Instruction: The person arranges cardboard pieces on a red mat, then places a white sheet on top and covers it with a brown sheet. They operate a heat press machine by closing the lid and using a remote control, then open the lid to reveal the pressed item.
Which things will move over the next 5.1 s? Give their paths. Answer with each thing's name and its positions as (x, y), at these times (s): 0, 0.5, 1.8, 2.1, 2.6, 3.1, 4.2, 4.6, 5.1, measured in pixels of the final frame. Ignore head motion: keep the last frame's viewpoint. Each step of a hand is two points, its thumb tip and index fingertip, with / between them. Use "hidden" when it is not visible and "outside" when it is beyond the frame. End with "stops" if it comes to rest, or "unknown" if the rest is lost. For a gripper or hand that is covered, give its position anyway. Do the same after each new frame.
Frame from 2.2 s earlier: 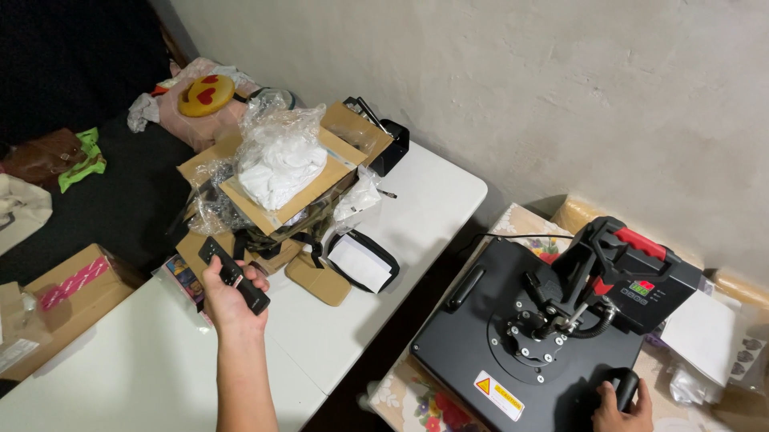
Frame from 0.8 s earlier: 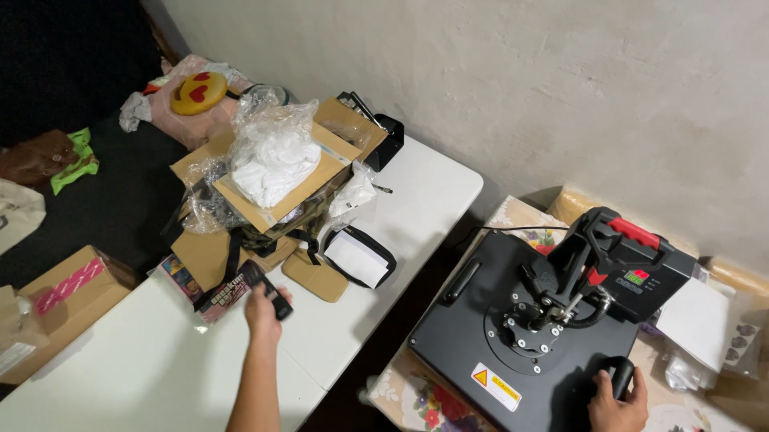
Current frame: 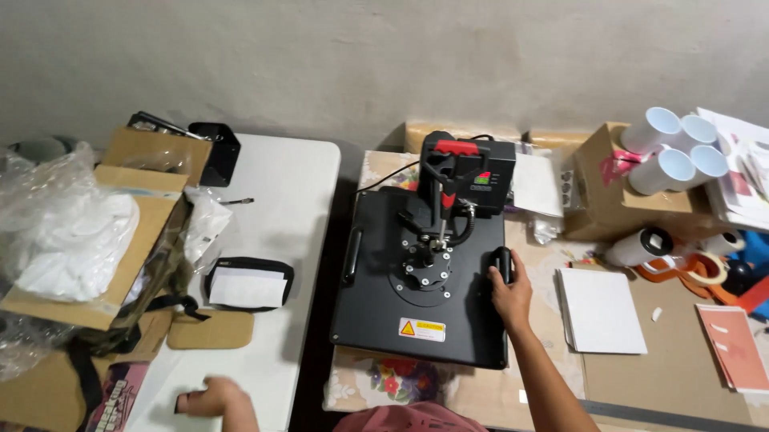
black remote control: (187, 403) (227, 399) (227, 399) (227, 399) (227, 399) (227, 399) (227, 399) (208, 398) (206, 395)
heat press lever with red grip: (455, 151) (441, 142) (450, 149) stops
left hand: (192, 384)/(186, 386) (476, 167)/(459, 139) (488, 149)/(470, 148) (489, 150)/(470, 148) (487, 150)/(470, 147) (489, 150)/(470, 148) (301, 277)/(277, 283) (223, 393)/(234, 408) (198, 414)/(213, 402)

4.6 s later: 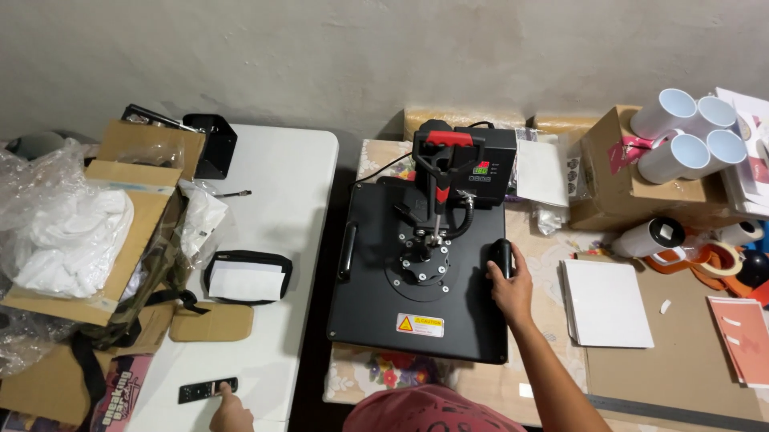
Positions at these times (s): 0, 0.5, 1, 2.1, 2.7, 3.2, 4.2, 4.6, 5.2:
black remote control: (207, 390) (206, 386) (166, 353) (9, 386) (16, 387) (206, 392) (224, 368) stops
heat press lever with red grip: (448, 143) (448, 143) (448, 143) (448, 143) (448, 143) (448, 143) (448, 143) (448, 143) (434, 132)
left hand: (223, 385)/(234, 398) (199, 405)/(215, 392) (194, 354)/(185, 346) (1, 393)/(12, 362) (9, 395)/(24, 366) (207, 385)/(206, 384) (268, 282)/(247, 278) (456, 171)/(435, 130) (479, 126)/(446, 136)

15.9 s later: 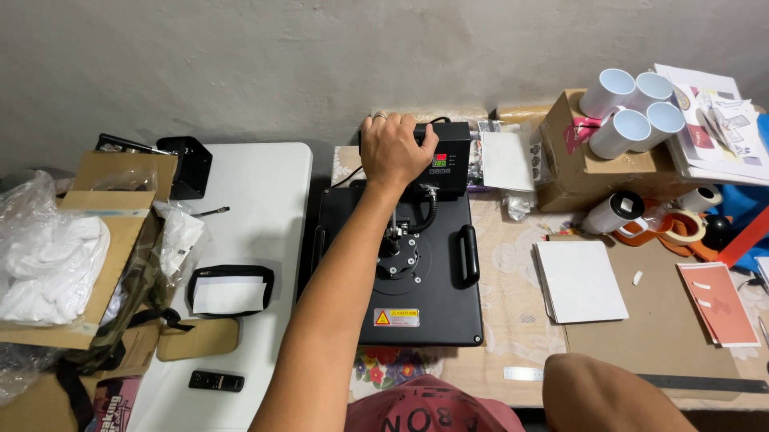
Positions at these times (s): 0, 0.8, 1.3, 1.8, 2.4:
heat press lever with red grip: (398, 134) (397, 135) (396, 133) (397, 135) (404, 276)
left hand: (428, 131)/(410, 138) (428, 130)/(411, 138) (427, 128)/(410, 134) (430, 130)/(410, 134) (435, 291)/(422, 282)

